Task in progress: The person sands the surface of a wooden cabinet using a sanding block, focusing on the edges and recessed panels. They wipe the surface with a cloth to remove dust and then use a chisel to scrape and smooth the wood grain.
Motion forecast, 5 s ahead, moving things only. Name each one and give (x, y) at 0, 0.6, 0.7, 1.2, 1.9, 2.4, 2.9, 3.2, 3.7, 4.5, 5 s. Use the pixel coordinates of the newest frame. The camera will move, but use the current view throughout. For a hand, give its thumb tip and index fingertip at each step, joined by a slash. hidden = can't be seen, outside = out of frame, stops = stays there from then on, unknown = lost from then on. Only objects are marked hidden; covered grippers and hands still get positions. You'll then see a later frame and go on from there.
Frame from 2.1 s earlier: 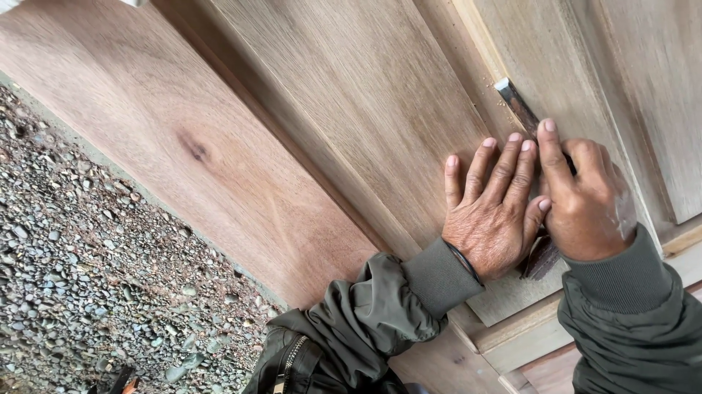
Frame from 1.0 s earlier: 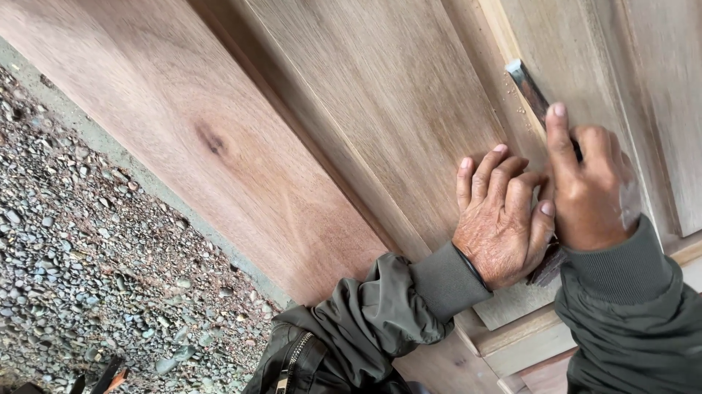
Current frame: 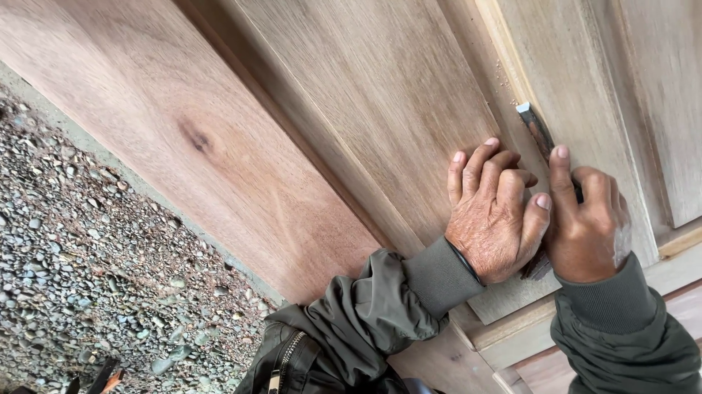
metal chisel with blue handle: (550, 153) (544, 139) (544, 141) (539, 129) (536, 118) (531, 112) (530, 100) (524, 93) (527, 99) (583, 131) (549, 229)
left hand: (541, 199)/(529, 181) (539, 198)/(526, 182) (541, 199)/(527, 182) (538, 199)/(523, 184) (539, 201)/(522, 189) (538, 200)/(519, 185) (538, 200)/(520, 188) (537, 201)/(518, 180) (535, 202)/(516, 181) (538, 196)/(521, 175) (541, 202)/(515, 159)
right hand: (551, 185)/(560, 151) (545, 183)/(556, 138) (550, 177)/(558, 139) (548, 157)/(550, 125) (553, 148)/(548, 112) (545, 142)/(541, 108) (544, 122)/(542, 95) (535, 115)/(536, 87) (542, 120)/(539, 93) (585, 145)/(592, 125) (546, 262)/(560, 223)

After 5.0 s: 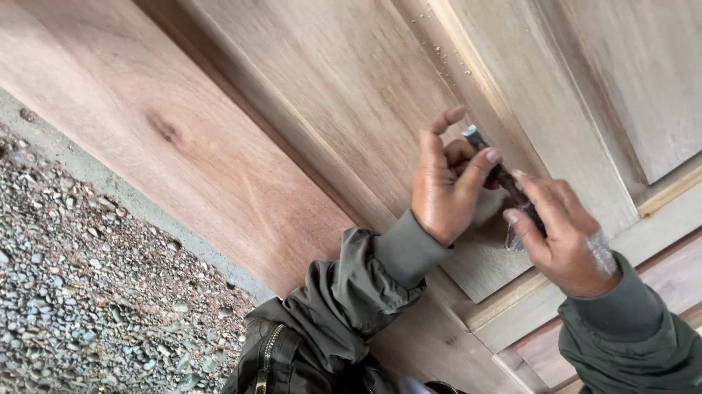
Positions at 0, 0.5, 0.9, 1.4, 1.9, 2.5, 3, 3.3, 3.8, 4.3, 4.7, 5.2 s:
metal chisel with blue handle: (508, 182) (537, 158) (528, 146) (522, 134) (517, 123) (512, 114) (495, 80) (505, 102) (505, 103) (494, 85) (480, 59) (504, 103)
left hand: (494, 153)/(466, 115) (517, 186)/(506, 143) (522, 188)/(501, 139) (527, 190)/(501, 140) (528, 189)/(501, 138) (527, 186)/(499, 137) (511, 170)/(495, 128) (507, 165)/(490, 126) (507, 165)/(491, 129) (504, 165)/(489, 129) (503, 166)/(487, 130) (506, 166)/(487, 153)
right hand: (513, 218)/(520, 177) (546, 183)/(551, 162) (536, 178)/(541, 151) (530, 164)/(535, 139) (526, 154)/(530, 126) (522, 146)/(525, 117) (509, 112)/(507, 78) (517, 136)/(517, 103) (516, 136)/(520, 103) (508, 120)/(508, 87) (500, 95)/(493, 56) (516, 137)/(519, 104)

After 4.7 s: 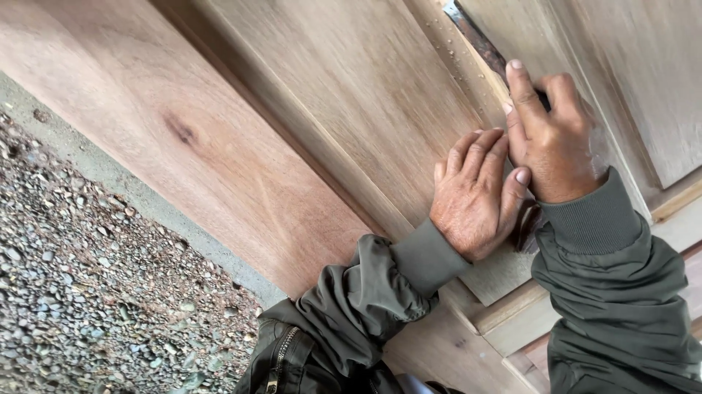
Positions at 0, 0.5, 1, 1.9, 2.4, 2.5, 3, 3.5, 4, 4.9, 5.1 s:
metal chisel with blue handle: (499, 66) (523, 110) (521, 106) (542, 136) (562, 176) (559, 172) (553, 158) (551, 152) (541, 134) (590, 225) (591, 227)
left hand: (523, 174)/(506, 137) (526, 174)/(506, 160) (526, 174)/(506, 163) (520, 177)/(502, 186) (517, 187)/(505, 189) (517, 189)/(505, 190) (517, 193)/(504, 190) (522, 191)/(505, 191) (517, 190)/(504, 189) (532, 261)/(541, 215) (529, 283)/(538, 240)
right hand: (518, 101)/(513, 63) (535, 144)/(539, 111) (534, 140)/(537, 108) (554, 167)/(558, 138) (573, 202)/(579, 179) (573, 197)/(578, 175) (569, 185)/(571, 162) (566, 180)/(569, 157) (551, 161)/(557, 133) (601, 243)/(605, 228) (602, 247)/(607, 231)

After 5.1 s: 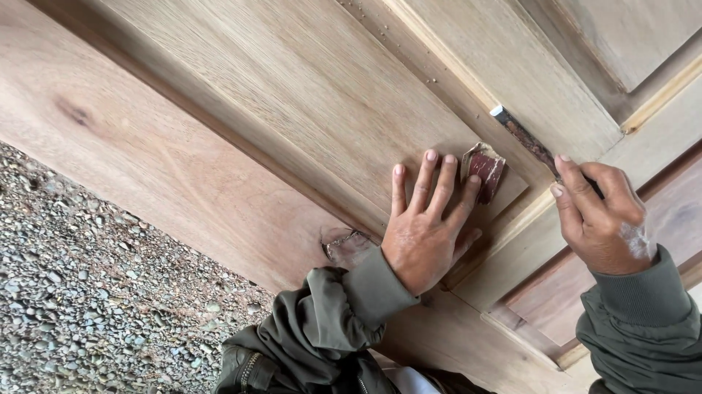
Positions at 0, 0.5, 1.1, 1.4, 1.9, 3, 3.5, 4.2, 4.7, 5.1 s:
metal chisel with blue handle: (546, 156) (540, 148) (535, 144) (535, 145) (524, 132) (504, 110) (485, 89) (446, 52) outside outside
left hand: (481, 228)/(477, 177) (481, 238)/(477, 189) (483, 236)/(477, 187) (482, 237)/(477, 188) (482, 237)/(476, 188) (481, 240)/(474, 188) (482, 242)/(474, 189) (462, 263)/(453, 201) (416, 238)/(405, 172) (380, 209)/(370, 145)
right hand: (563, 178)/(562, 158) (558, 166)/(556, 147) (554, 164)/(556, 145) (555, 162)/(554, 145) (544, 155)/(542, 132) (530, 133)/(521, 108) (511, 111)/(501, 88) (470, 77)/(460, 49) (430, 30)/outside outside

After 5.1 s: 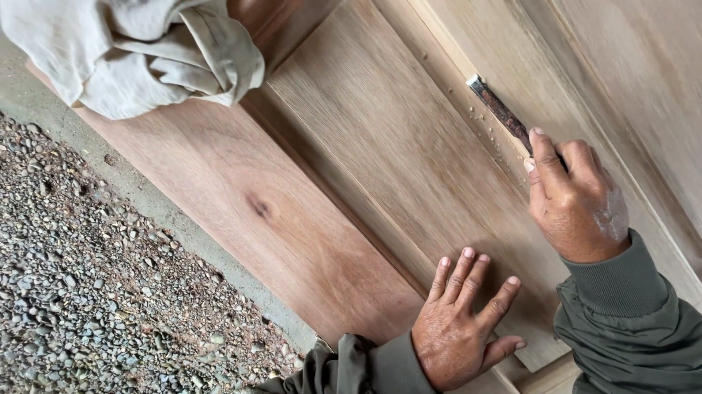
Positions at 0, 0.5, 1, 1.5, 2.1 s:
metal chisel with blue handle: (519, 130) (486, 84) (444, 20) outside outside
left hand: (526, 343)/(516, 282) (512, 335)/(503, 273) (505, 329)/(499, 272) stops
right hand: (542, 160)/(536, 133) (509, 115)/(501, 84) (470, 56)/(460, 18) (451, 33)/outside (447, 28)/outside

